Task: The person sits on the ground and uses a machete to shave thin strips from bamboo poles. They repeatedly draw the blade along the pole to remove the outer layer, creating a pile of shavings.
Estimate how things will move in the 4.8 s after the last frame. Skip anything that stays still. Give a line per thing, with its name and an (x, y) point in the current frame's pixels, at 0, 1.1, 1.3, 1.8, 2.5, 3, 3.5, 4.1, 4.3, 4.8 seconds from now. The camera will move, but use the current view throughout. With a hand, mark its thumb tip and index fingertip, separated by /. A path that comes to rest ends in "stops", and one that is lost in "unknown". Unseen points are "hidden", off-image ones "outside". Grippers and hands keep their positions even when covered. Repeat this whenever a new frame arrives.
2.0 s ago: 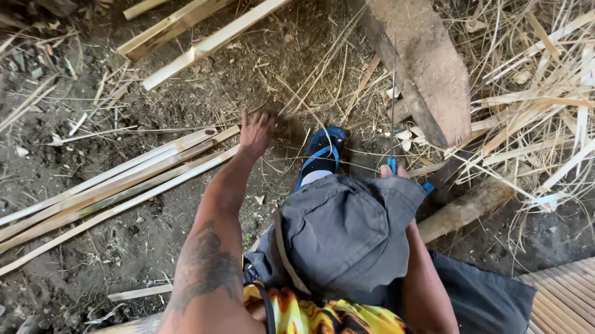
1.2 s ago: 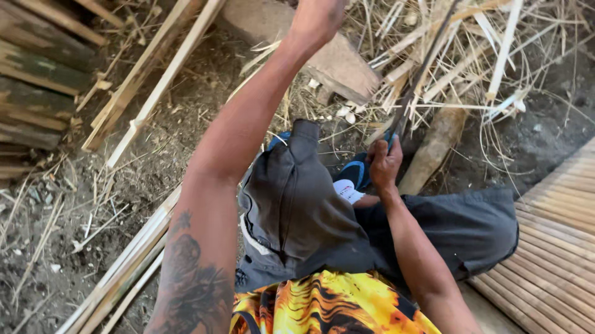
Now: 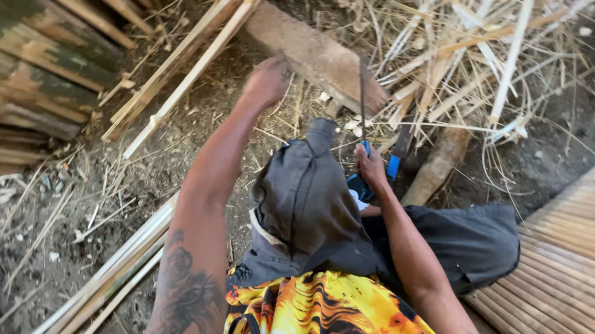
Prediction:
blue-handled machete: (363, 113) (364, 109) (367, 109) (351, 93) (334, 85) (319, 98) (370, 74) (301, 113) (349, 73) (351, 69)
long pale bamboo slat: (197, 70) (240, 95) (256, 123) (311, 115) (295, 117) (292, 120) (292, 124) (291, 122) (286, 123) (282, 122)
left hand: (284, 80)/(287, 66) (213, 146)/(204, 149) (228, 168)/(223, 175) (288, 136)/(289, 138) (278, 135)/(277, 149) (278, 132)/(279, 145) (277, 144)/(272, 150) (269, 145)/(260, 142) (265, 152)/(255, 146) (270, 143)/(257, 135)
right hand: (359, 145)/(357, 154) (354, 140)/(355, 148) (356, 140)/(358, 148) (362, 135)/(372, 133) (355, 122)/(368, 123) (353, 131)/(365, 130) (384, 108)/(397, 110) (358, 118)/(371, 115) (366, 110)/(379, 108) (365, 107)/(376, 110)

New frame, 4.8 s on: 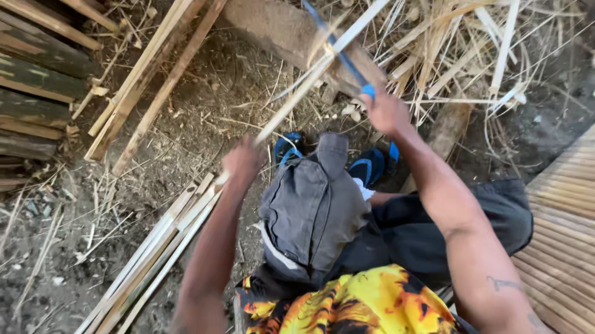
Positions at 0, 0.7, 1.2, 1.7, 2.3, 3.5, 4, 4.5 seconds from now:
blue-handled machete: (342, 56) (324, 62) (312, 90) (380, 44) (328, 77) (351, 46) (316, 82) (334, 61)
long pale bamboo slat: (274, 123) (259, 129) (252, 138) (242, 154) (298, 114) (288, 109) (278, 115) (262, 133)
left hand: (265, 146)/(250, 139) (261, 135)/(247, 137) (237, 155)/(227, 156) (226, 181)/(204, 168) (306, 117)/(293, 114) (284, 118)/(279, 110) (269, 125)/(258, 121) (256, 151)/(246, 148)
right hand: (362, 96)/(373, 98) (353, 108)/(367, 103) (364, 112)/(376, 107) (393, 89)/(404, 91) (357, 111)/(369, 108) (371, 86)/(385, 81) (361, 107)/(367, 100) (358, 118)/(367, 115)

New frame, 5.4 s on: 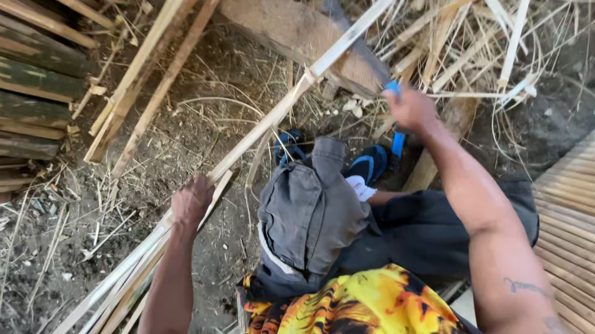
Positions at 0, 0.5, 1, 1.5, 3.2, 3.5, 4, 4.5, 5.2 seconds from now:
blue-handled machete: (364, 51) (418, 45) (405, 66) (437, 78) (427, 81) (519, 40) (423, 56) (323, 79) (318, 108)
long pale bamboo slat: (237, 153) (206, 164) (206, 157) (206, 157) (254, 114) (225, 132) (264, 124) (276, 132) (279, 132)
thin split bamboo offcut: hidden (288, 104) (308, 81) (395, 31) (381, 3) hidden hidden hidden hidden
left hand: (209, 188)/(199, 188) (202, 179)/(194, 173) (293, 157)/(256, 142) (347, 83)/(350, 70) (291, 54)/(299, 48) (228, 140)/(214, 122) (262, 127)/(267, 111) (293, 118)/(292, 115) (275, 143)/(274, 141)
right hand: (393, 94)/(403, 91) (413, 89)/(403, 105) (405, 117)/(391, 132) (421, 129)/(402, 138) (426, 114)/(431, 113) (493, 71)/(489, 72) (422, 101)/(434, 92) (359, 125)/(371, 117) (367, 135)/(379, 129)

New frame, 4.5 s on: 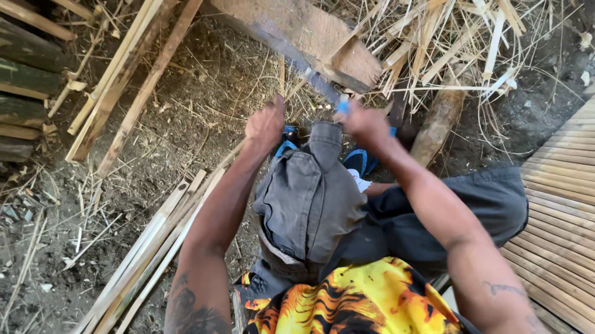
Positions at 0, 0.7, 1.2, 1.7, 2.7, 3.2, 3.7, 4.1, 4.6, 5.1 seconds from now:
blue-handled machete: (305, 70) (301, 100) (350, 80) (296, 95) (388, 25) (393, 27) (276, 128) (400, 32) (440, 10) (282, 110)
long pale bamboo slat: (260, 125) (264, 126) (235, 146) (265, 129) (239, 148) (228, 155) (239, 140) (233, 160) (233, 156) (256, 131)
left hand: (276, 110)/(274, 107) (259, 136)/(258, 134) (223, 169)/(218, 170) (266, 131)/(262, 133) (230, 157)/(232, 173) (211, 175)/(207, 182) (236, 148)/(232, 150) (218, 182)/(211, 176) (217, 183)/(210, 185) (264, 130)/(258, 129)
right hand: (342, 115)/(354, 107) (350, 125)/(362, 119) (387, 89)/(402, 86) (347, 127)/(351, 123) (412, 62)/(430, 63) (418, 66)/(432, 67) (337, 137)/(340, 131) (407, 58)/(417, 57) (438, 44)/(452, 49) (335, 131)/(345, 126)

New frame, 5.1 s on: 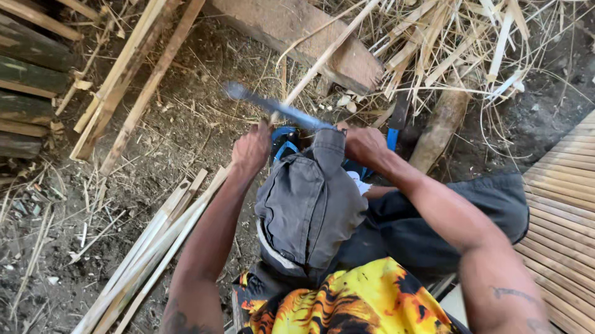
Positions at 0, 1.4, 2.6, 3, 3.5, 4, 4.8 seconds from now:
blue-handled machete: (286, 111) (297, 112) (366, 58) (398, 47) (405, 62) (388, 70) outside
long pale bamboo slat: (260, 132) (254, 138) (177, 145) (209, 155) (207, 167) (211, 129) (157, 165)
left hand: (268, 131)/(263, 130) (251, 156)/(249, 149) (173, 162)/(167, 156) (222, 176)/(208, 158) (375, 32)/(376, 11) (221, 94)/(234, 88) (183, 102)/(179, 101)
right hand: (340, 135)/(350, 129) (355, 117)/(363, 108) (372, 80)/(361, 99) (393, 94)/(378, 109) (394, 108)/(377, 122) (381, 124)/(373, 133) (372, 41)/(391, 29)

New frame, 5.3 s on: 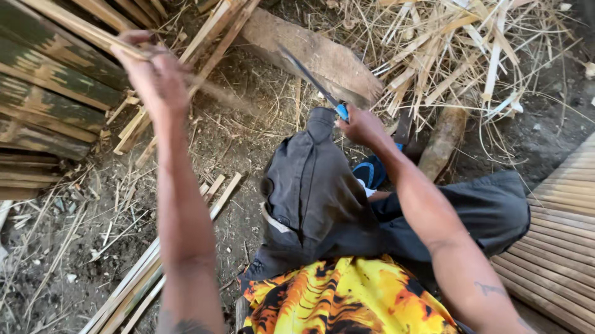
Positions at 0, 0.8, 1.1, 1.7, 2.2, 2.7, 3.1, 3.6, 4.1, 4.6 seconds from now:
blue-handled machete: (316, 85) (396, 72) (377, 69) (312, 92) (395, 37) (416, 37) (277, 135) (294, 121) (299, 115) (341, 67)
long pale bamboo slat: (139, 56) (302, 105) (287, 116) (269, 115) (241, 151) (237, 164) (247, 130) (261, 121) (245, 135) (255, 121)
left hand: (159, 56)/(145, 39) (305, 117)/(296, 112) (287, 134)/(288, 136) (276, 134)/(276, 141) (236, 171)/(230, 187) (219, 192)/(210, 209) (257, 146)/(248, 158) (269, 138)/(263, 138) (240, 160)/(234, 161) (255, 144)/(247, 144)
right hand: (339, 122)/(349, 110) (389, 119)/(397, 123) (390, 110)/(399, 110) (356, 122)/(366, 121) (406, 69)/(413, 80) (425, 64)/(443, 69) (344, 151)/(348, 144) (355, 141)/(358, 138) (352, 132)/(363, 131) (366, 111)/(375, 117)

